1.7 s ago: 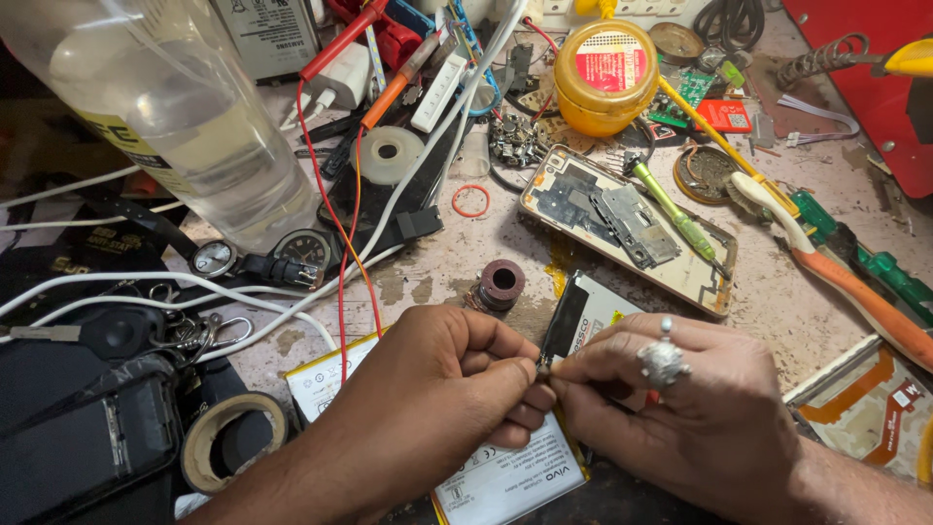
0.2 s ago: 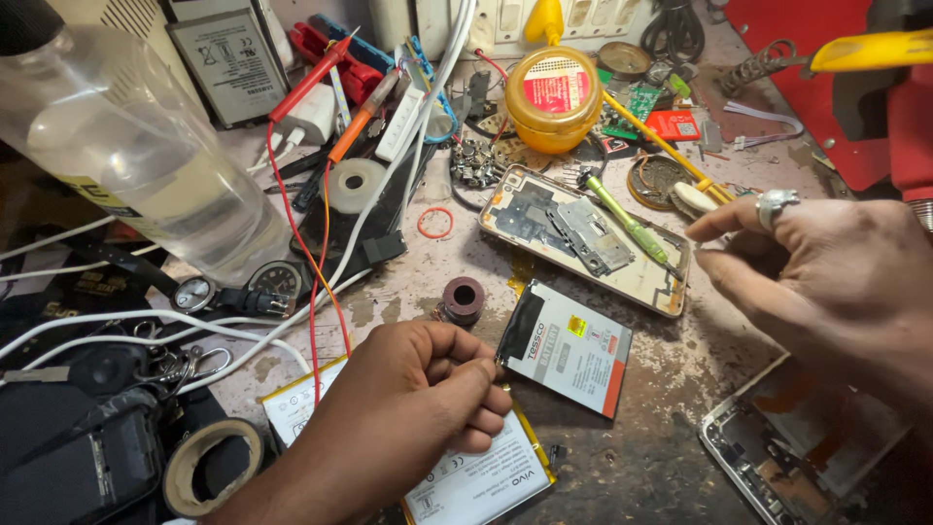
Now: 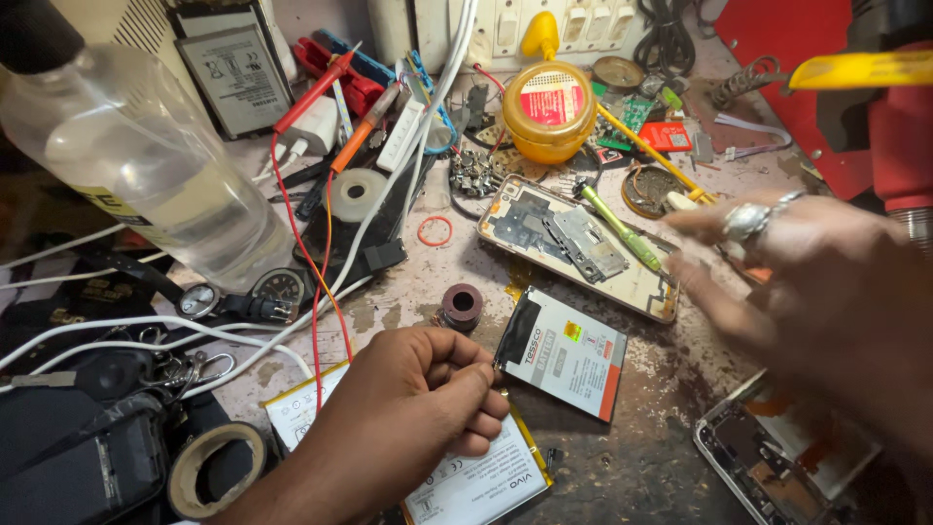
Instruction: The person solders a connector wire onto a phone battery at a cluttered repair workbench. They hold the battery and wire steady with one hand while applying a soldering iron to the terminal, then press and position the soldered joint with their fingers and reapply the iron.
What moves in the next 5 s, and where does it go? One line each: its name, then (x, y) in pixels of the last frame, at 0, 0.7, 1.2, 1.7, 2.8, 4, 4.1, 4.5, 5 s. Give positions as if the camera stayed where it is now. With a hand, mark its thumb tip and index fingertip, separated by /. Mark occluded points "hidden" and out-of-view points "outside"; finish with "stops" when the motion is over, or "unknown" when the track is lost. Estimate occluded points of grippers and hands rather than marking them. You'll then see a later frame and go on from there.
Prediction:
white and orange phone battery: (563, 353) (589, 369) (592, 375) (610, 379) (580, 416) (596, 385) (594, 386) (593, 411) (593, 411)
left hand: (493, 367)/(492, 380) (514, 396)/(523, 396) (507, 395)/(510, 372) (425, 328)/(420, 304) (497, 361)/(501, 308) (433, 330)/(432, 302) (439, 348)/(438, 327) (435, 374)/(447, 351) (420, 376)/(413, 373)
right hand: (663, 290)/(659, 235) (618, 428)/(531, 323) (640, 444)/(548, 332) (644, 451)/(571, 298) (601, 501)/(569, 314) (621, 455)/(576, 294) (614, 455)/(574, 297) (556, 360)/(548, 330) (501, 344)/(489, 312)

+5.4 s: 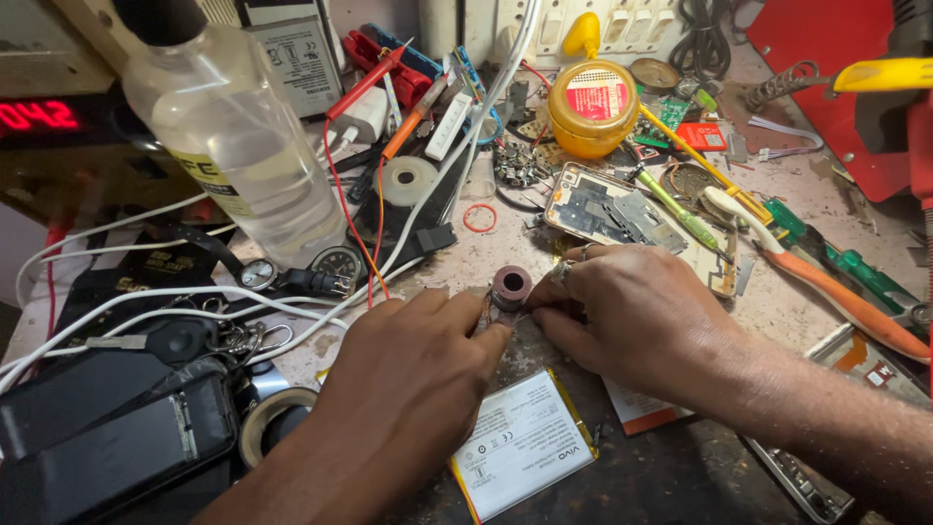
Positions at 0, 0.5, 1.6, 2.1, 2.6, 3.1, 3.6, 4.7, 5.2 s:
yellow soldering iron: (879, 76) (879, 76) (879, 76) (879, 76) (879, 76) (879, 76) (879, 76) outside outside
left hand: (476, 363)/(491, 346) (495, 349)/(503, 326) (561, 321)/(556, 327) (583, 314)/(575, 312) (569, 330)/(564, 322) (569, 331)/(561, 320) (561, 344)/(561, 334) (571, 376)/(556, 369) (579, 358)/(572, 348)
right hand: (543, 324)/(531, 295) (544, 325)/(532, 304) (628, 323)/(631, 314) (620, 319)/(623, 308) (626, 325)/(625, 309) (598, 334)/(593, 315) (793, 191)/(848, 142) (870, 112)/(874, 140) (862, 118)/(874, 145)

